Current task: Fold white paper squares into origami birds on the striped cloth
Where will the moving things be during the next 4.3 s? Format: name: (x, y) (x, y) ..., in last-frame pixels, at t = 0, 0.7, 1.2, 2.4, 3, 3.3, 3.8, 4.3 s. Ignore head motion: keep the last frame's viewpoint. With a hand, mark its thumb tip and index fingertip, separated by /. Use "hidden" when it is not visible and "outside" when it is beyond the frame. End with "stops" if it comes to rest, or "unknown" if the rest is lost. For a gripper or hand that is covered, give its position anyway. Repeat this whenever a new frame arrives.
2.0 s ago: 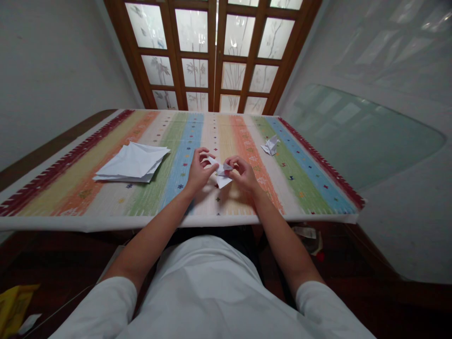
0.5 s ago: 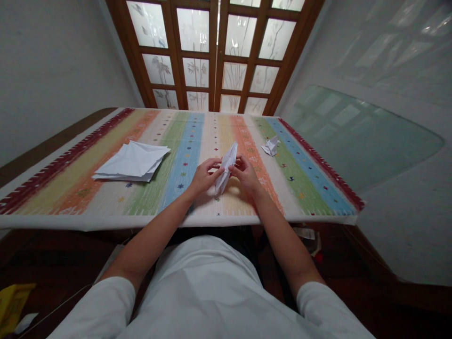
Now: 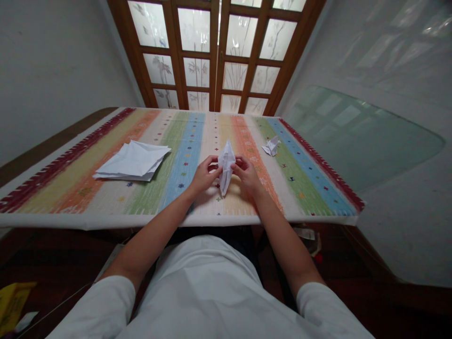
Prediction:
white origami paper: (227, 167) (227, 172) (222, 174) (225, 169) (225, 159) (224, 156) (218, 152) (216, 153)
left hand: (226, 168)/(221, 162) (225, 171)/(222, 171) (220, 166)/(217, 170) (219, 169)/(220, 166) (219, 167)/(217, 162) (222, 169)/(220, 166) (218, 167)/(219, 165) (218, 164)/(215, 158)
right hand: (230, 166)/(230, 162) (228, 171)/(229, 166) (227, 174)/(224, 165) (230, 169)/(230, 166) (224, 171)/(228, 161) (224, 169)/(229, 164) (220, 172)/(222, 173) (223, 168)/(226, 170)

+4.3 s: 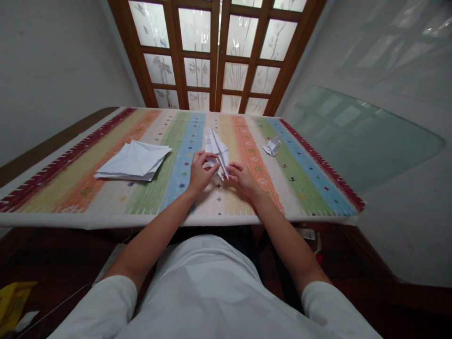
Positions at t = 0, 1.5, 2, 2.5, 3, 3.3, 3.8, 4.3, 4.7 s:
white origami paper: (217, 153) (214, 154) (216, 160) (216, 161) (219, 173) (220, 165) (219, 161) (220, 164) (218, 169)
left hand: (218, 164)/(216, 158) (213, 159)/(208, 153) (212, 161)/(210, 154) (215, 160)/(212, 154) (219, 161)/(215, 158) (214, 158)/(212, 161) (214, 154)/(211, 158) (215, 154)/(211, 158) (210, 154)/(205, 156)
right hand: (224, 168)/(226, 170) (214, 177)/(213, 171) unknown

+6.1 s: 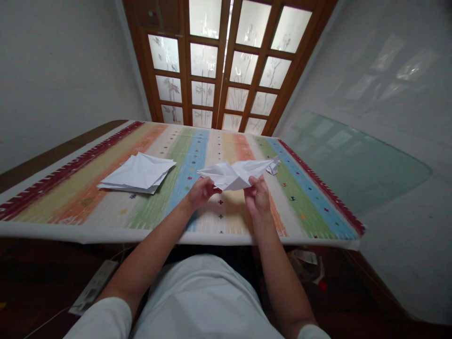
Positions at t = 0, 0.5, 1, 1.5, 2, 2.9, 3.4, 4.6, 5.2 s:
white origami paper: (233, 175) (236, 183) (236, 177) (229, 186) (235, 197) (234, 196) (235, 196) (144, 169) (143, 170)
white origami paper: (273, 167) (273, 167) (273, 167) (273, 167) (273, 167) (273, 167) (273, 167) (259, 166) (224, 178)
left hand: (215, 182)/(218, 178) (218, 179)/(220, 167) (219, 174)/(214, 161) (212, 178)/(205, 163) (216, 187)/(217, 184) (219, 190)/(216, 179) (225, 199)/(223, 184) (134, 161)/(128, 149) (222, 178)/(217, 177)
right hand: (248, 177)/(249, 169) (249, 177)/(251, 174) (252, 176)/(261, 163) (251, 183)/(258, 173) (250, 194)/(245, 191) (241, 195)/(241, 183) (242, 193)/(242, 182) (264, 166)/(259, 165) (227, 176)/(225, 175)

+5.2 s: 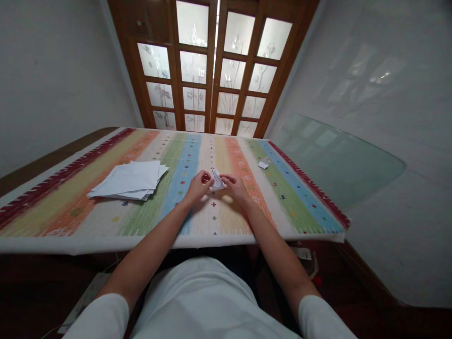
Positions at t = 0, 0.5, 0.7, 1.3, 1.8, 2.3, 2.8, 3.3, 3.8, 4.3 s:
white origami paper: (216, 181) (216, 182) (218, 181) (218, 181) (217, 180) (217, 185) (220, 195) (220, 193) (214, 184) (213, 192)
left hand: (214, 181)/(210, 180) (215, 184)/(213, 184) (218, 185)/(216, 183) (215, 183)/(215, 180) (215, 182)/(213, 179) (219, 189)/(210, 185) (221, 200)/(218, 183) (220, 193)/(216, 186) (216, 184)/(204, 178) (218, 185)/(208, 183)
right hand: (219, 179)/(218, 178) (218, 184)/(220, 181) (220, 184)/(221, 180) (221, 180)/(221, 181) (220, 188)/(224, 177) (217, 189)/(219, 177) (224, 179)/(224, 182) (227, 176)/(229, 178) (218, 182)/(218, 183) (214, 196)/(212, 182)

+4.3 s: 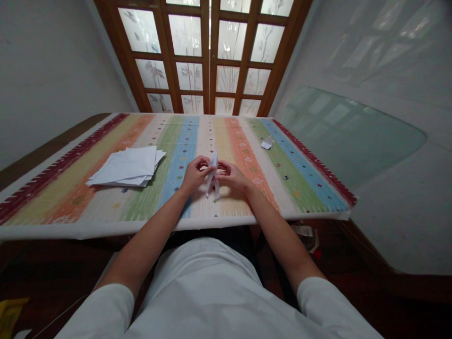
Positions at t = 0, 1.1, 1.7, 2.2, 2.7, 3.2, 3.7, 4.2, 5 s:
white origami paper: (213, 175) (217, 178) (215, 175) (218, 168) (217, 165) stops
left hand: (218, 168)/(207, 167) (217, 167)/(212, 174) (213, 165)/(212, 172) (213, 174)/(216, 164) (215, 170)/(212, 166) (217, 174)/(218, 167) (210, 167)/(211, 161) (213, 167)/(213, 161) (217, 171)/(215, 157)
right hand: (213, 179)/(211, 166) (217, 171)/(216, 172) (221, 174)/(218, 171) (223, 170)/(220, 168) (217, 174)/(220, 160) (215, 170)/(219, 167) (221, 164)/(221, 161) (220, 165)/(221, 159) (218, 170)/(220, 156)

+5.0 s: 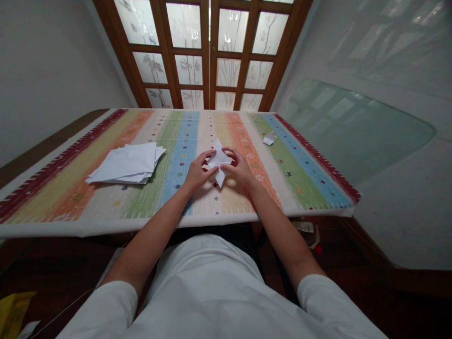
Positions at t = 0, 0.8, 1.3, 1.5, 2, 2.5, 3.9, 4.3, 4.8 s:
white origami paper: (219, 160) (219, 168) (223, 174) (222, 169) (218, 171) (221, 163) (218, 168) (217, 166) (215, 170)
left hand: (217, 167)/(216, 154) (220, 169)/(217, 156) (221, 169)/(217, 166) (216, 163)/(211, 164) (214, 162)/(213, 162) (221, 168)/(222, 162) (208, 164)/(202, 164) (201, 160)/(201, 167) (200, 166)/(196, 164)
right hand: (219, 167)/(221, 153) (226, 154)/(223, 158) (223, 158)/(222, 161) (225, 158)/(224, 162) (218, 165)/(221, 168) (227, 157)/(230, 164) (225, 165)/(232, 162) (235, 155)/(239, 159) (230, 165)/(230, 162)

